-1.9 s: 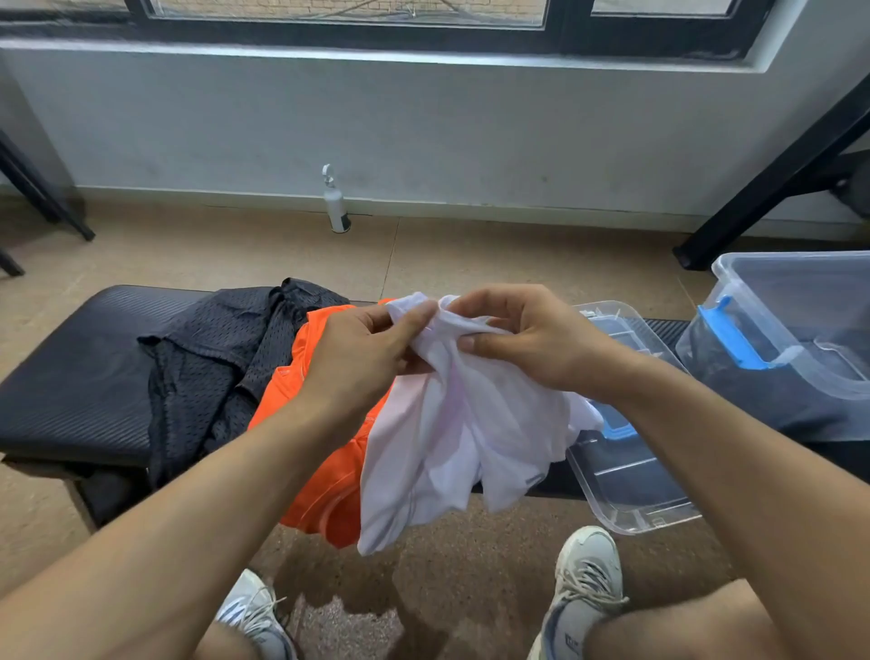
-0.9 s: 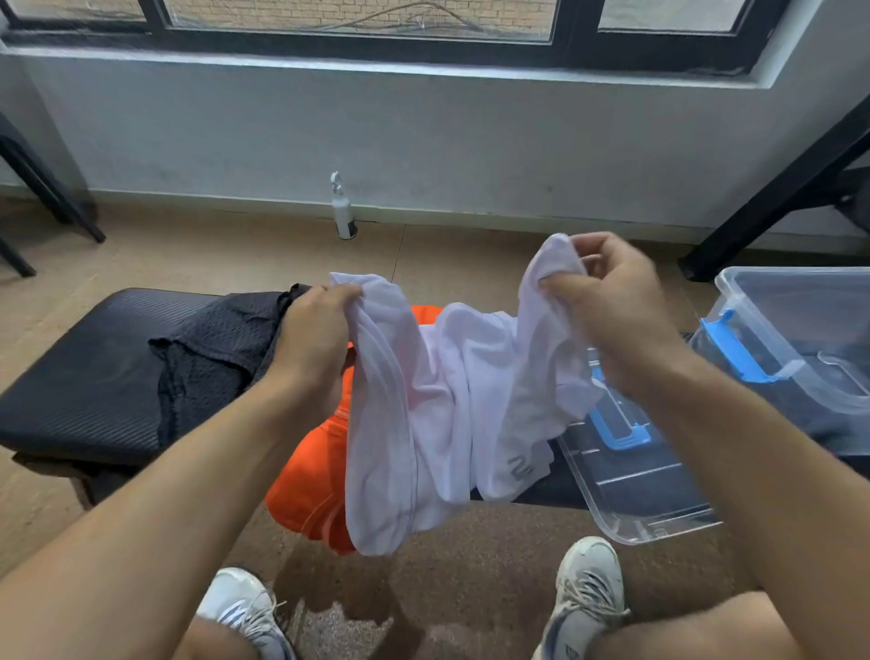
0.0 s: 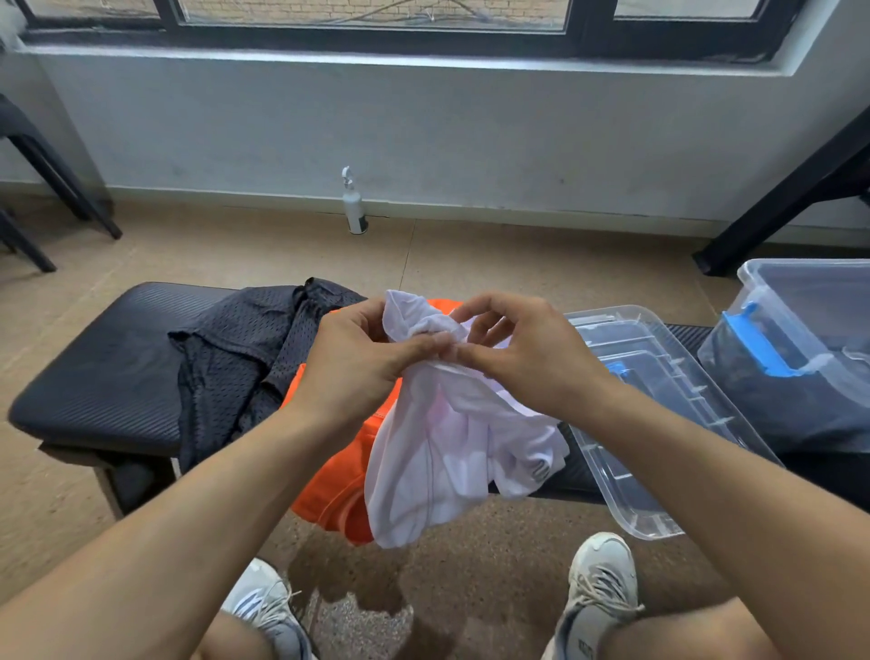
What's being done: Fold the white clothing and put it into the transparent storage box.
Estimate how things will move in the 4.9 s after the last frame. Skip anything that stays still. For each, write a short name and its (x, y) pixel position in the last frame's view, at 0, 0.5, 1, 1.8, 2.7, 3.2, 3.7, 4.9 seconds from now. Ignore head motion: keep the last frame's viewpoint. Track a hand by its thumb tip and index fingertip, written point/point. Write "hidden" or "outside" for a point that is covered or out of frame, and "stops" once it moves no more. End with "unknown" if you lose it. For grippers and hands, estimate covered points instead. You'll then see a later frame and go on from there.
white garment: (449, 429) (450, 432) (453, 437) (448, 386) (473, 427) (496, 444) (503, 410) (468, 406)
left hand: (449, 341)/(435, 326) (439, 307)/(440, 323) (463, 356)/(451, 339) (337, 273)/(335, 266) (344, 309)/(346, 297) (304, 306)/(302, 311) (353, 278)/(350, 264) (355, 295)/(357, 293)
right hand: (444, 348)/(451, 325) (444, 333)/(445, 330) (438, 364)/(477, 336) (545, 371)/(514, 326) (670, 381)/(700, 339) (751, 306)/(816, 285) (691, 232)/(712, 225) (556, 281)/(560, 280)

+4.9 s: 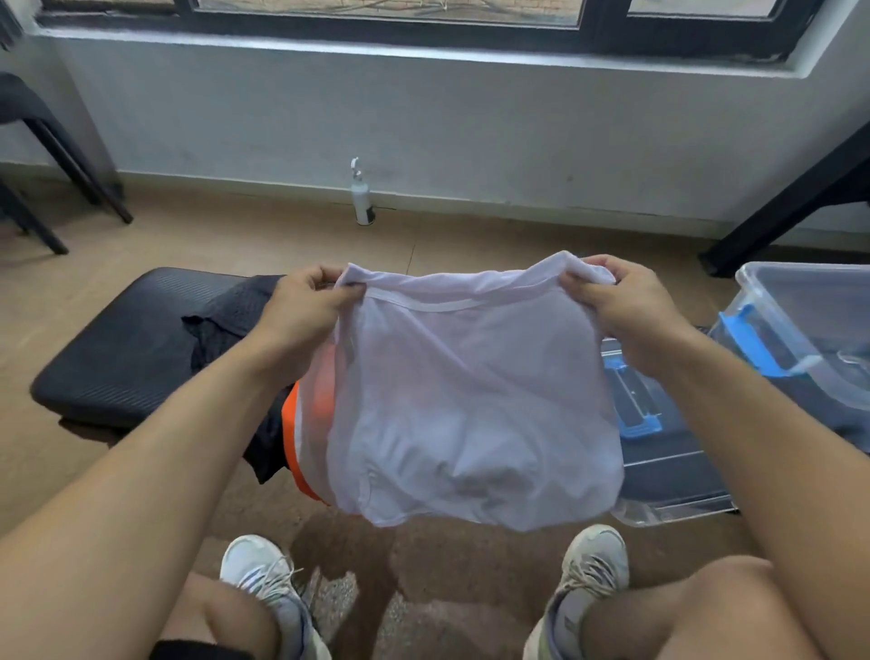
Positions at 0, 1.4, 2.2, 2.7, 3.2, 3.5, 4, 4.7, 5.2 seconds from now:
white garment: (469, 395) (470, 401) (438, 443) (427, 442) (450, 419) (540, 443) (489, 387) (469, 355) (456, 361)
left hand: (363, 285)/(365, 283) (390, 316)/(371, 302) (432, 315)/(440, 329) (443, 320)/(448, 320) (426, 289)/(455, 300) (440, 282)/(479, 294) (432, 265)/(454, 276) (401, 160)/(418, 175) (408, 190)/(414, 201)
right hand: (558, 277)/(562, 277) (572, 294)/(592, 300) (435, 329)/(449, 318) (454, 329)/(441, 303) (513, 369)/(547, 353) (521, 365)/(620, 315) (525, 290)/(569, 283) (501, 204)/(503, 172) (480, 207)/(500, 199)

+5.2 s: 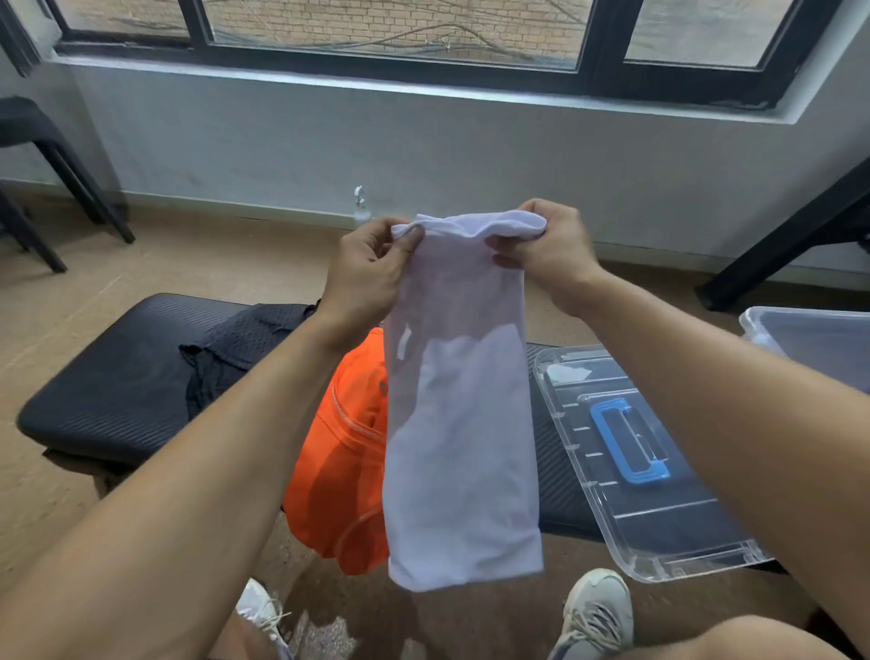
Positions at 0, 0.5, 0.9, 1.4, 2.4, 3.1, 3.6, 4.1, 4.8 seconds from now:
white garment: (459, 401) (464, 421) (472, 445) (470, 437) (494, 466) (487, 457) (486, 464) (457, 431) (484, 461)
left hand: (416, 231)/(422, 240) (436, 314)/(435, 324) (441, 431)/(437, 419) (447, 510)/(434, 485) (436, 464)/(453, 447) (454, 409)/(450, 413) (461, 419)/(430, 390) (404, 364)/(404, 330) (472, 412)/(477, 366)
right hand: (486, 247)/(507, 240) (502, 325)/(516, 318) (507, 423)/(519, 415) (512, 500)/(515, 468) (523, 465)/(516, 455) (508, 423)/(513, 433) (489, 449)/(503, 434) (489, 488)/(471, 463) (481, 456)/(488, 409)

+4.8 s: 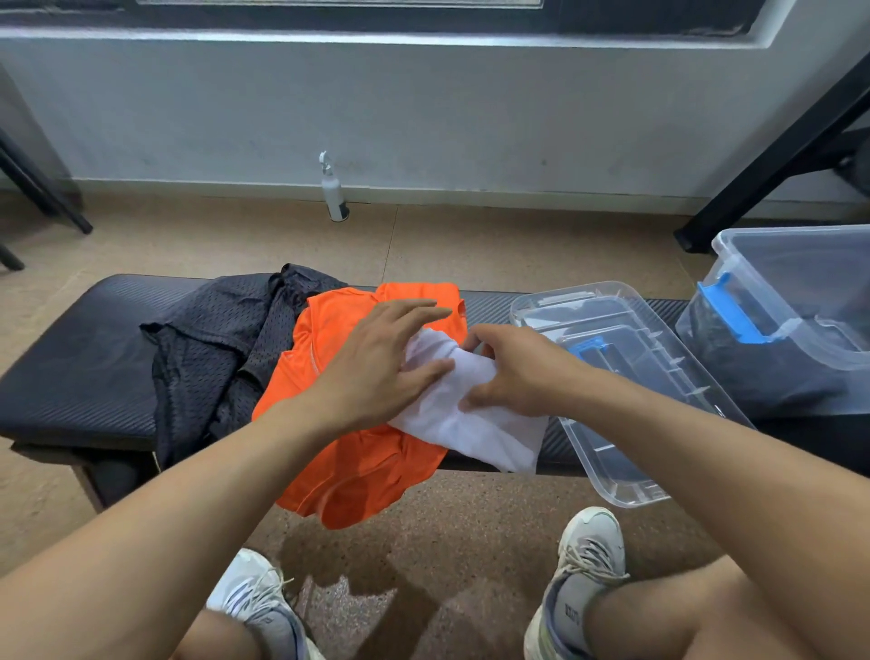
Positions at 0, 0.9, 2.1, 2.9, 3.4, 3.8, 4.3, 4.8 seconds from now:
white garment: (462, 408) (476, 401) (481, 402) (604, 323) (861, 225) (765, 302) (748, 317) (745, 359)
left hand: (445, 360)/(448, 314) (444, 386)/(416, 374) (450, 382)/(444, 366) (613, 255)/(586, 227) (806, 314)/(772, 232) (796, 317)/(758, 237) (789, 323)/(758, 244) (775, 319)/(750, 240)
right hand: (459, 404)/(464, 357) (486, 393)/(487, 345) (495, 395)/(481, 342) (651, 296)/(642, 238) outside (834, 259)/(838, 245) (794, 309)/(798, 273) (776, 337)/(719, 281)

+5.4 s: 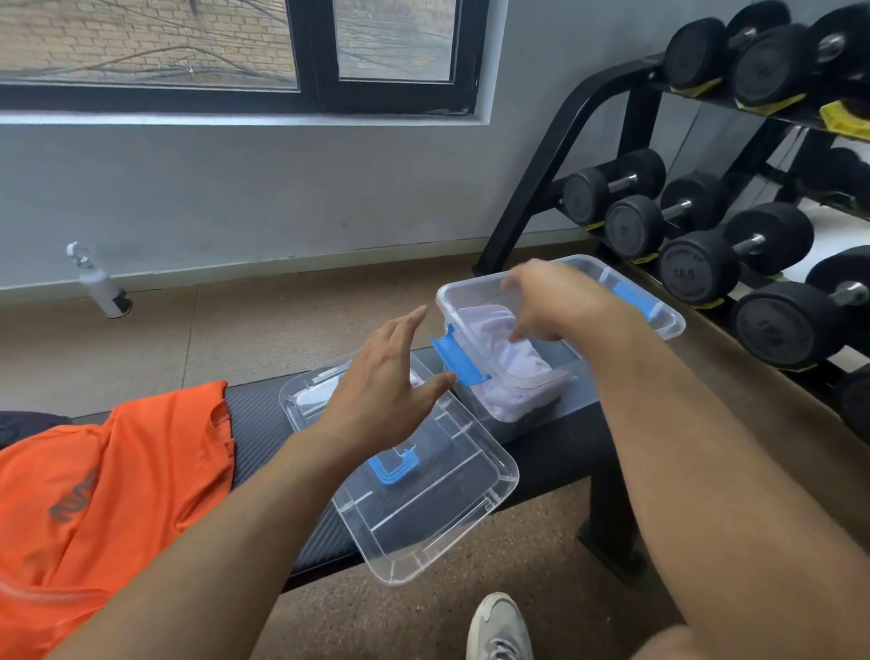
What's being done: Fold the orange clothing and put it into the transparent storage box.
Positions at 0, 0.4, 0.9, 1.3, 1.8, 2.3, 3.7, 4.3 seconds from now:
orange shirt: (109, 497) (109, 497) (109, 497) (103, 563) (148, 552) (121, 583) (170, 530) (217, 547)
left hand: (454, 369)/(425, 300) (320, 402)/(277, 337) (106, 546)/(61, 502) (17, 565)/outside (73, 494)/(53, 510) (63, 492)/(34, 470) outside (88, 445)/(61, 413)
right hand: (513, 335)/(508, 290) (308, 358)/(299, 341) (179, 522)/(170, 427) (215, 512)/(227, 486) (210, 495)/(210, 442) (143, 584)/(176, 565) (270, 325)/(276, 306) (158, 425)/(172, 385)

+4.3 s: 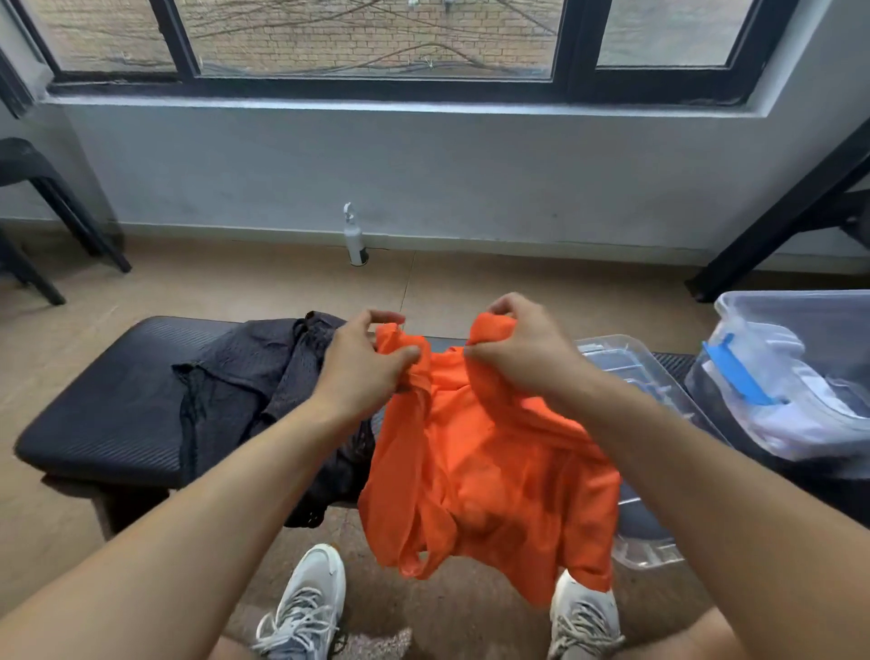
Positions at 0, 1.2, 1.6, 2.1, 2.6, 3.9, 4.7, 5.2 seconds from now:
orange shirt: (483, 463) (484, 487) (489, 483) (491, 487) (494, 491) (434, 526) outside (471, 452)
left hand: (419, 352)/(406, 324) (466, 371)/(445, 349) (448, 373)/(441, 348) (453, 371)/(453, 376) (479, 371)/(452, 386) (331, 319)/(345, 328) (327, 243)/(326, 248) (310, 197)/(303, 203)
right hand: (466, 352)/(480, 324) (448, 378)/(455, 351) (468, 387)/(450, 358) (453, 423)/(468, 381) (448, 394)/(477, 370) (577, 364)/(635, 338) (707, 322)/(695, 317) (621, 227)/(605, 218)

